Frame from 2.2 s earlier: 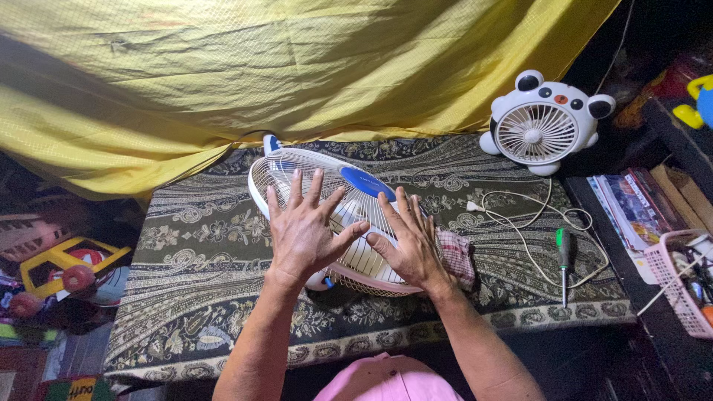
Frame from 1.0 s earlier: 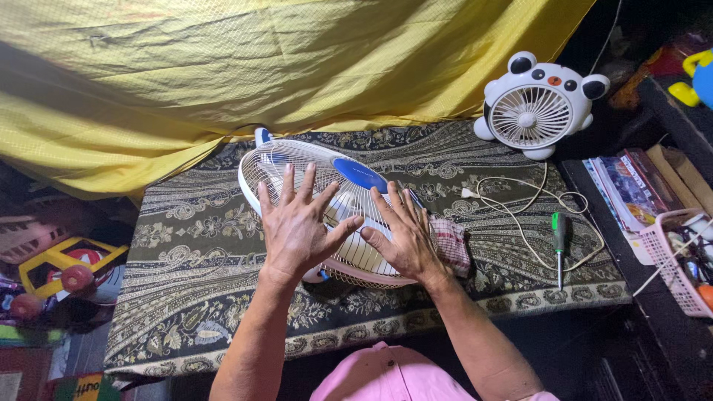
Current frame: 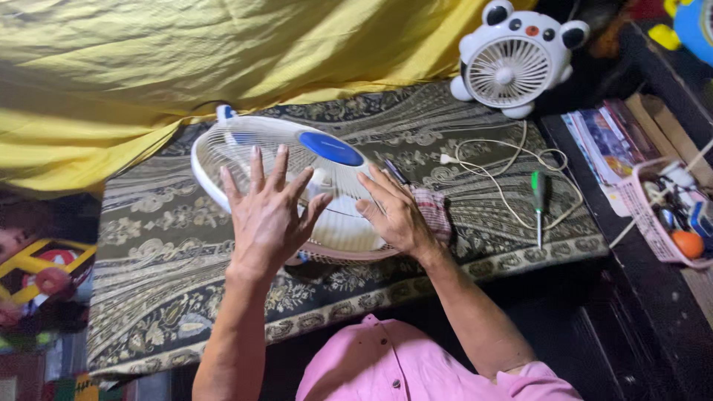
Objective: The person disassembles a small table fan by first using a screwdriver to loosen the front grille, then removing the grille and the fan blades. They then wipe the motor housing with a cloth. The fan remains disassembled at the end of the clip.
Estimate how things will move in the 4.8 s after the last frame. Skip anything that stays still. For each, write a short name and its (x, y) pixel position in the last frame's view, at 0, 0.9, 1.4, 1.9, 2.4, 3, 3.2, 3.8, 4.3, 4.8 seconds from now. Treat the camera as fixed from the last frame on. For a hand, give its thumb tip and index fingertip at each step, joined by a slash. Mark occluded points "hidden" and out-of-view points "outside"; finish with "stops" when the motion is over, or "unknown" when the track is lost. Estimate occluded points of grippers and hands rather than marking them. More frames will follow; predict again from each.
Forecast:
white and blue table fan: (303, 184) (303, 184) (303, 184) (303, 184) (303, 184) (292, 200) (283, 204) (282, 208) (280, 211) (294, 216)
black screwdriver: (399, 174) (399, 174) (397, 179) (388, 174) (394, 169) (346, 151) (313, 148) (288, 168) (301, 177) (321, 185)
front fan grille with blue badge: (314, 176) (314, 176) (314, 176) (314, 176) (314, 176) (303, 188) (297, 190) (295, 200) (297, 208) (312, 215)
left hand: (332, 198)/(312, 168) (399, 195)/(409, 180) (412, 181)/(403, 154) (398, 197)/(388, 161) (399, 184)/(381, 150) (266, 154)/(254, 134) (198, 147)/(176, 134) (199, 171)/(182, 161) (222, 197)/(183, 171) (251, 229)/(201, 193)
right hand: (358, 205)/(361, 176) (433, 188)/(431, 180) (399, 189)/(405, 179) (407, 182)/(401, 175) (403, 177)/(402, 167) (354, 163)/(347, 152) (319, 162)/(314, 153) (294, 179)/(288, 165) (308, 186)/(302, 170) (330, 195)/(324, 179)

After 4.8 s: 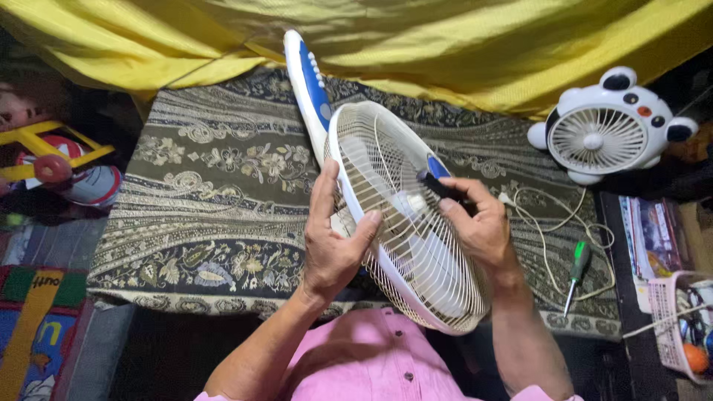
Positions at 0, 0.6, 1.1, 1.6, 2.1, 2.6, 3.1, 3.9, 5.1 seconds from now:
white and blue table fan: (390, 206) (396, 209) (388, 196) (379, 189) (368, 192) (389, 216) (392, 225) (376, 211) (371, 179)
black screwdriver: (441, 189) (473, 177) (486, 178) (519, 193) (484, 203) (461, 187) (457, 173) (446, 159) (446, 133)
front fan grille with blue badge: (414, 214) (418, 215) (409, 197) (395, 184) (387, 187) (411, 223) (418, 240) (400, 222) (396, 192)
left hand: (376, 216)/(334, 159) (379, 229)/(342, 171) (353, 180)/(324, 134) (306, 116)/(283, 100) (303, 98)/(316, 104) (344, 162)/(329, 133) (361, 213)/(334, 165) (331, 111)/(331, 119) (337, 95)/(324, 63)
right hand: (443, 201)/(441, 182) (469, 193)/(464, 177) (464, 197)/(467, 175) (485, 200)/(488, 191) (463, 203)/(463, 195) (438, 189)/(439, 177) (437, 177)/(434, 171) (428, 162)/(428, 165) (429, 139)/(428, 140)

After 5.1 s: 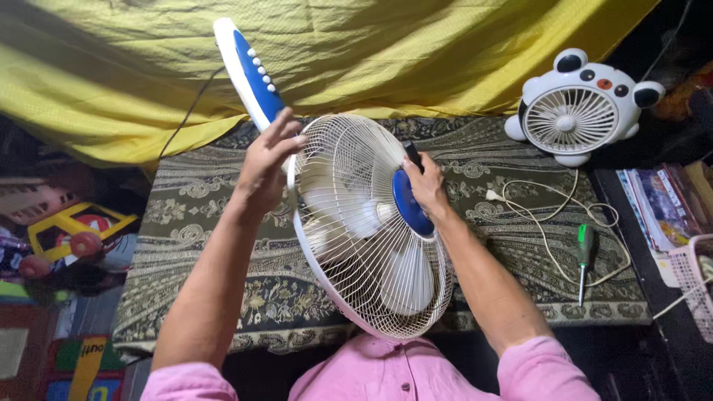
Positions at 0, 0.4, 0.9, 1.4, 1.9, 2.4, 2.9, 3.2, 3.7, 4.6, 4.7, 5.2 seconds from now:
white and blue table fan: (356, 212) (353, 214) (361, 220) (349, 239) (347, 247) (332, 254) (317, 244) (344, 243) stops
black screwdriver: (414, 157) (416, 163) (428, 116) (408, 116) (393, 102) (322, 120) (293, 160) (279, 161) (279, 161) (282, 164) (284, 164) (288, 164)
front fan grille with blue badge: (383, 221) (382, 224) (392, 235) (383, 254) (380, 263) (361, 271) (344, 269) (370, 265) stops
left hand: (297, 145)/(288, 118) (323, 139)/(324, 139) (326, 167)/(322, 147) (324, 207)/(290, 170) (339, 198)/(302, 162) (303, 170)/(299, 165) (291, 171)/(287, 151) (270, 173)/(262, 156) (270, 172)/(262, 159) (275, 179)/(269, 159) (281, 179)/(270, 161) (280, 168)/(270, 171)
right hand: (408, 164)/(409, 164) (407, 166)/(407, 164) (417, 116)/(421, 112) (407, 108)/(434, 95) (388, 99)/(424, 62) (322, 123)/(314, 101) (326, 164)/(339, 109) (356, 153)/(361, 138) (353, 157)/(356, 139) stops

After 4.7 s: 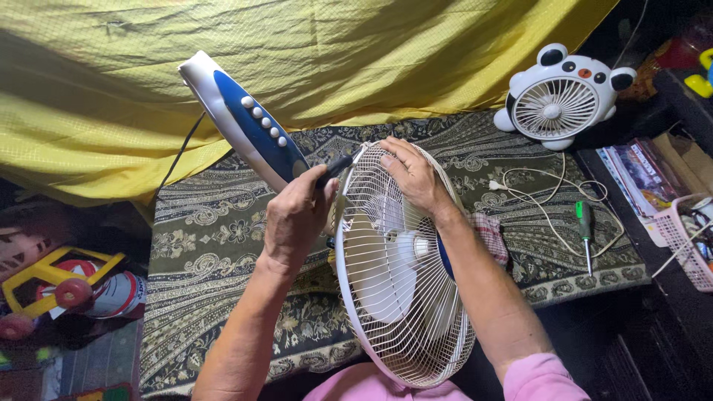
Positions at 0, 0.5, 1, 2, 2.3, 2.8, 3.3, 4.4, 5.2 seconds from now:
left hand: (333, 183)/(322, 167) (333, 173)/(320, 178) (332, 182)/(324, 165) (332, 180)/(323, 167) (332, 170)/(322, 177) (332, 179)/(319, 168) (337, 163)/(322, 155) (334, 175)/(321, 162) (331, 165)/(317, 151)

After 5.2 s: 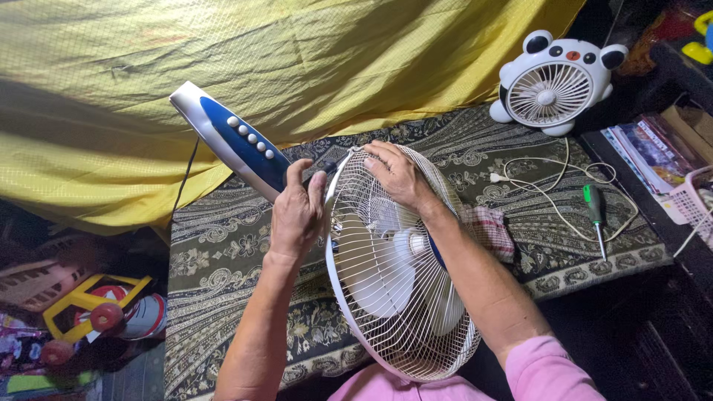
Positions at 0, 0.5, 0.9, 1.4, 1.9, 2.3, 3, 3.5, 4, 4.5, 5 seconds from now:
white and blue table fan: (381, 245) (381, 245) (381, 244) (379, 246) (379, 245) (376, 244) (376, 228) (368, 216) (369, 212) (379, 204) (375, 210)
black screwdriver: (328, 169) (328, 168) (322, 173) (324, 171) (321, 171) (316, 170) (317, 159) (308, 156) (305, 168) (333, 170) (456, 172)
front fan grille with blue badge: (410, 258) (409, 259) (410, 259) (409, 259) (408, 258) (405, 258) (401, 236) (392, 218) (394, 211) (399, 199) (390, 207)
left hand: (318, 175)/(305, 163) (322, 172)/(307, 185) (320, 182)/(301, 165) (318, 170)/(306, 177) (323, 176)/(317, 173) (316, 168)/(311, 162) (314, 163)/(311, 157) (310, 159)/(304, 150) (306, 170)/(301, 159) (347, 182)/(331, 158) (462, 227)/(446, 165)
right hand: (371, 161)/(369, 149) (369, 161)/(368, 148) (369, 161)/(367, 147) (368, 161)/(367, 150) (368, 159)/(366, 148) (369, 162)/(370, 148) (382, 177)/(381, 162) (380, 182)/(377, 167) (381, 191)/(378, 176) (394, 185)/(390, 175) (457, 165)/(443, 168)

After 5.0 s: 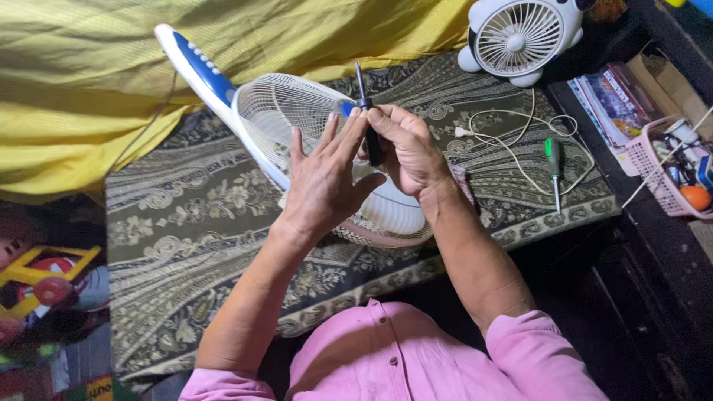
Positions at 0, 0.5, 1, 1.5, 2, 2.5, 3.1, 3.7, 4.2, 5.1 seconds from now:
white and blue table fan: (312, 150) (312, 150) (312, 150) (312, 150) (312, 150) (315, 178) (314, 175) (311, 173) (307, 175) (306, 176)
black screwdriver: (369, 120) (457, 136) (490, 176) (504, 183) (492, 193) (478, 205) stops
front fan grille with blue badge: (331, 150) (331, 150) (331, 150) (331, 150) (331, 150) (336, 169) (337, 165) (339, 164) (347, 155) (331, 149)
left hand: (383, 182)/(363, 112) (458, 180)/(450, 143) (500, 193)/(486, 174) (501, 203)/(495, 189) (496, 174)/(480, 133) (281, 179)/(235, 161) (234, 186)/(218, 160) (248, 194)/(223, 158) (270, 190)/(227, 154) (245, 182)/(212, 146)
right hand: (377, 111)/(365, 115) (460, 139)/(453, 133) (495, 185)/(493, 180) (501, 188)/(506, 180) (458, 153)/(456, 155) (371, 201)/(365, 163) (334, 269)/(323, 200) (340, 250)/(327, 201) (336, 252)/(330, 198) (353, 224)/(337, 166)

